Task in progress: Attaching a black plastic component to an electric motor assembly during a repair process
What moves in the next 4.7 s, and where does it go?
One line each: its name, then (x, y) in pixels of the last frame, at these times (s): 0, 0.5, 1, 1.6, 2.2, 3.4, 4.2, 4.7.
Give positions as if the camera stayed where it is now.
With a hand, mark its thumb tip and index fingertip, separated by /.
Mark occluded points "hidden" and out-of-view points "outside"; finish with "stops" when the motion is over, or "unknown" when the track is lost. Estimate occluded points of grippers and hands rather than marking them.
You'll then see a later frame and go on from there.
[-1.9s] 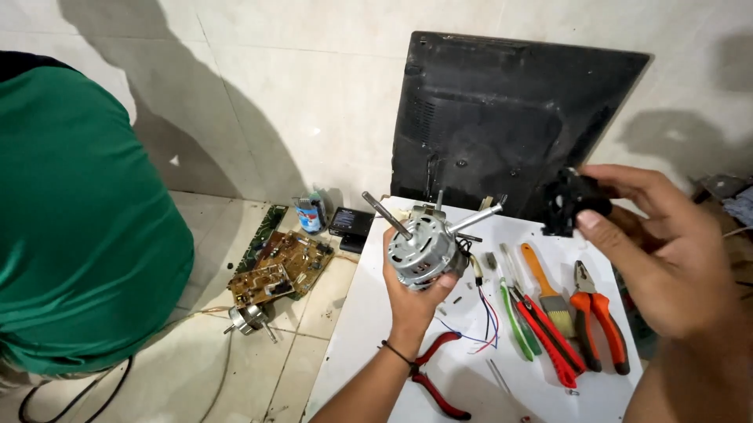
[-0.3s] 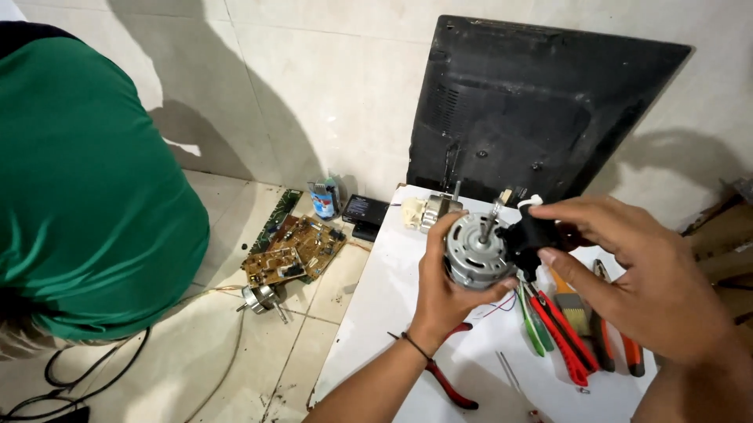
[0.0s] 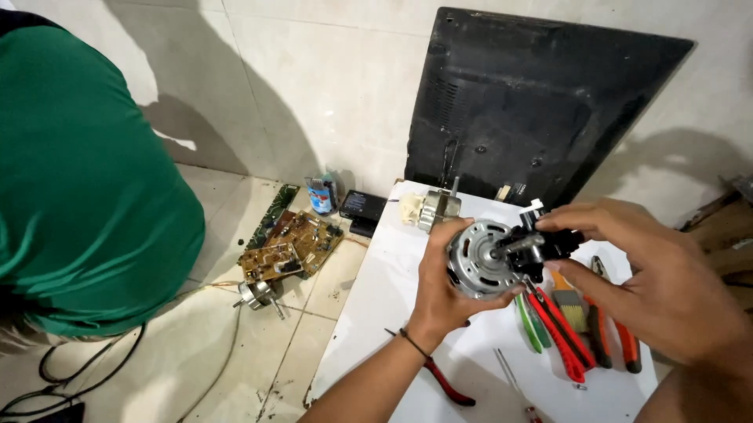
silver electric motor with wires: (485, 258) (493, 273) (505, 294) (503, 298) (507, 302) (500, 295) (466, 246) (502, 260)
black plastic gearbox housing: (545, 244) (539, 251) (529, 260) (542, 244) (534, 246) (546, 249) (574, 196) (565, 224)
left hand: (516, 290)/(472, 222) (514, 304)/(481, 235) (518, 329)/(496, 253) (514, 343)/(493, 256) (520, 346)/(497, 260) (522, 339)/(493, 253) (452, 241)/(437, 217) (495, 235)/(488, 229)
right hand: (563, 281)/(553, 228) (577, 292)/(552, 238) (564, 289)/(538, 254) (589, 270)/(548, 244) (581, 265)/(540, 239) (573, 281)/(554, 225) (587, 226)/(586, 168) (574, 222)/(575, 218)

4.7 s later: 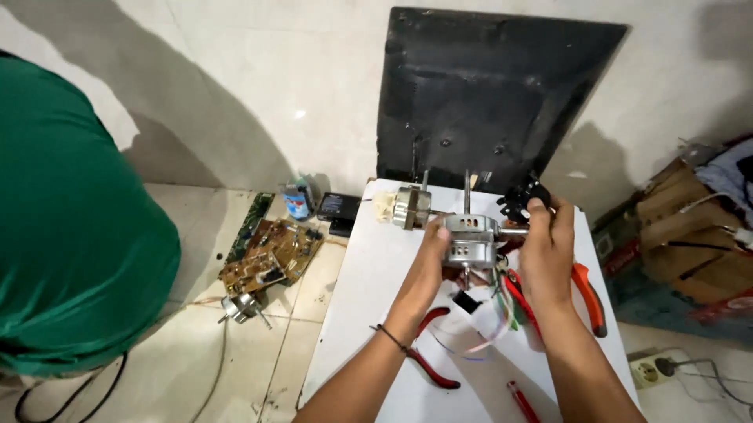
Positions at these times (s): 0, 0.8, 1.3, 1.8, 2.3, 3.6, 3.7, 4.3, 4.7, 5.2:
silver electric motor with wires: (469, 241) (483, 246) (430, 216) (429, 268) (426, 293) (433, 301) (433, 301) (429, 304) (424, 300) (436, 322)
black plastic gearbox housing: (525, 201) (512, 211) (538, 215) (509, 319) (482, 324) (462, 328) (462, 328) (490, 339) (517, 330) (522, 342)
left hand: (458, 218)/(455, 213) (486, 253)/(466, 234) (415, 202)/(409, 197) (386, 260)/(405, 239) (383, 294)/(403, 262) (396, 301)/(418, 271) (396, 302)/(418, 271) (393, 305)/(409, 275) (389, 305)/(394, 269) (415, 345)/(391, 279)
right hand: (532, 198)/(534, 195) (522, 222)/(511, 218) (554, 219)/(558, 201) (500, 354)/(520, 293) (475, 367)/(502, 306) (453, 362)/(481, 309) (451, 361)/(480, 307) (487, 377)/(499, 312) (546, 367)/(538, 317) (548, 370)/(540, 314)

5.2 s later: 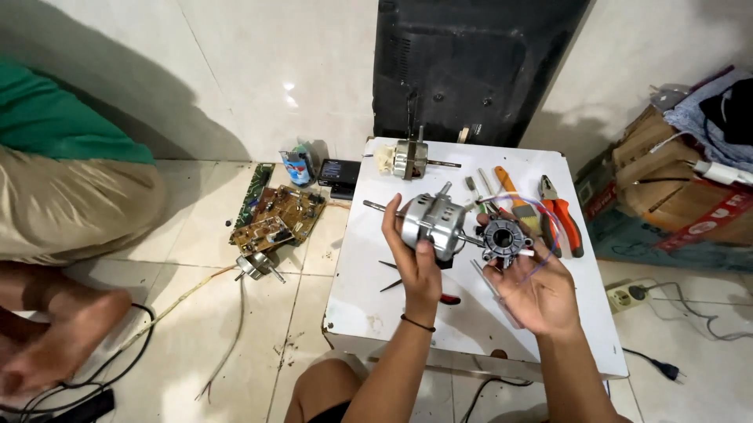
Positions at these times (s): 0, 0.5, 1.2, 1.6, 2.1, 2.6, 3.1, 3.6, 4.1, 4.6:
black plastic gearbox housing: (502, 239) (498, 245) (491, 244) (485, 243) (472, 235) (471, 223) (466, 225) (462, 228) (450, 227) (452, 228)
left hand: (418, 242)/(395, 198) (441, 258)/(404, 208) (453, 257)/(418, 209) (435, 243)/(408, 205) (420, 234)/(401, 200) (417, 217)/(417, 185) (400, 221)/(413, 190) (402, 219)/(421, 193) (403, 212)/(424, 192) (398, 214)/(403, 186)
right hand: (523, 256)/(515, 215) (518, 274)/(515, 223) (505, 263)/(506, 224) (502, 265)/(504, 232) (479, 260)/(488, 225) (472, 248)/(473, 203) (463, 250)/(473, 206) (464, 254)/(465, 210) (436, 251)/(463, 211) (459, 253)/(463, 216)

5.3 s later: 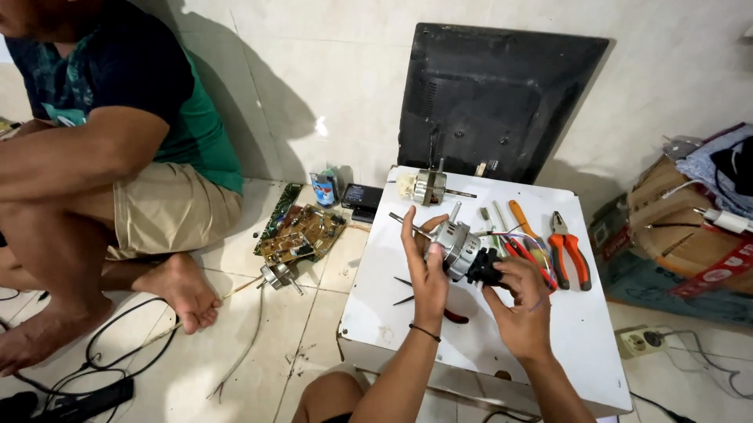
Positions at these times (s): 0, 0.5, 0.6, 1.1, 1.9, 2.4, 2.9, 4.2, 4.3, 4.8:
silver electric motor with wires: (454, 248) (453, 251) (453, 253) (446, 252) (467, 264) (472, 268) (476, 270) (465, 245) (465, 240) (464, 237)
black plastic gearbox housing: (486, 268) (503, 258) (495, 252) (479, 248) (488, 238) (484, 232) (473, 235) (501, 209) (499, 207) (503, 212)
left hand: (436, 247)/(414, 208) (435, 247)/(414, 211) (437, 248)/(415, 211) (453, 254)/(390, 218) (495, 286)/(436, 221) (498, 288)/(446, 225) (502, 293)/(449, 224) (488, 263)/(442, 209) (488, 257)/(453, 210) (482, 249)/(455, 211)
right hand: (484, 294)/(499, 266) (511, 289)/(511, 245) (510, 275)/(501, 234) (494, 274)/(478, 227) (499, 261)/(487, 220) (502, 252)/(479, 216) (520, 255)/(477, 228) (507, 230)/(512, 200) (508, 230)/(511, 196) (520, 216)/(505, 193)

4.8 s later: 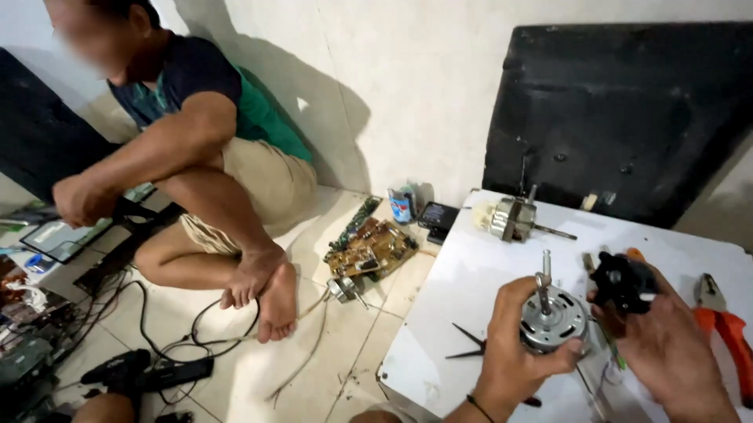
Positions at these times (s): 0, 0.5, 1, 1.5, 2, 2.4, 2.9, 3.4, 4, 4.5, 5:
silver electric motor with wires: (552, 321) (564, 319) (567, 328) (571, 328) (570, 329) (570, 328) (571, 329) (571, 329) (554, 319) (553, 321) (546, 317)
black plastic gearbox housing: (622, 283) (646, 290) (635, 306) (653, 303) (656, 318) (682, 323) (695, 315) (690, 347) (636, 317) (618, 314) (609, 314)
left hand: (577, 345)/(543, 281) (591, 341)/(555, 281) (600, 352)/(573, 295) (600, 354)/(572, 296) (606, 356)/(576, 301) (599, 357)/(573, 301) (601, 359)/(574, 300) (602, 358)/(575, 309) (556, 315)/(540, 287) (539, 306)/(533, 290) (532, 301)/(528, 288)
right hand: (651, 297)/(629, 257) (614, 316)/(668, 260) (588, 321)/(668, 283) (625, 331)/(681, 279) (641, 360)/(670, 284) outside/(657, 281) outside/(655, 293) outside/(641, 335) (681, 302)/(612, 314) (664, 298)/(603, 309) (652, 300)/(598, 314)

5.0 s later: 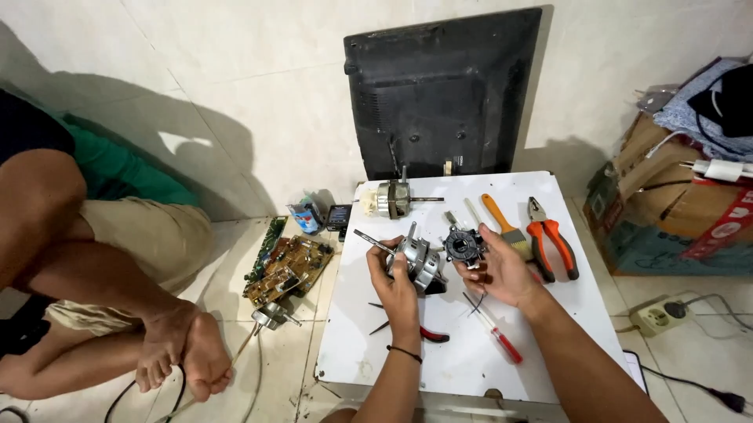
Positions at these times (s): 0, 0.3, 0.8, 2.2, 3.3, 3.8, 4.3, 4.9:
silver electric motor with wires: (415, 262) (413, 258) (410, 254) (413, 257) (407, 261) (407, 255) (401, 246) (412, 210)
black plastic gearbox housing: (464, 246) (462, 245) (460, 246) (448, 254) (466, 246) (457, 248) (459, 221) (463, 175)
left hand: (401, 253)/(397, 245) (395, 249)/(393, 241) (380, 251)/(386, 242) (383, 246)/(392, 242) (382, 247)/(382, 239) (382, 245)/(382, 238) (379, 242)/(379, 233) (385, 195)/(397, 185)
right hand: (484, 224)/(458, 248) (484, 226)/(459, 247) (485, 227)/(451, 237) (470, 234)/(439, 248) (484, 229)/(469, 226) (474, 230)/(455, 229) unknown

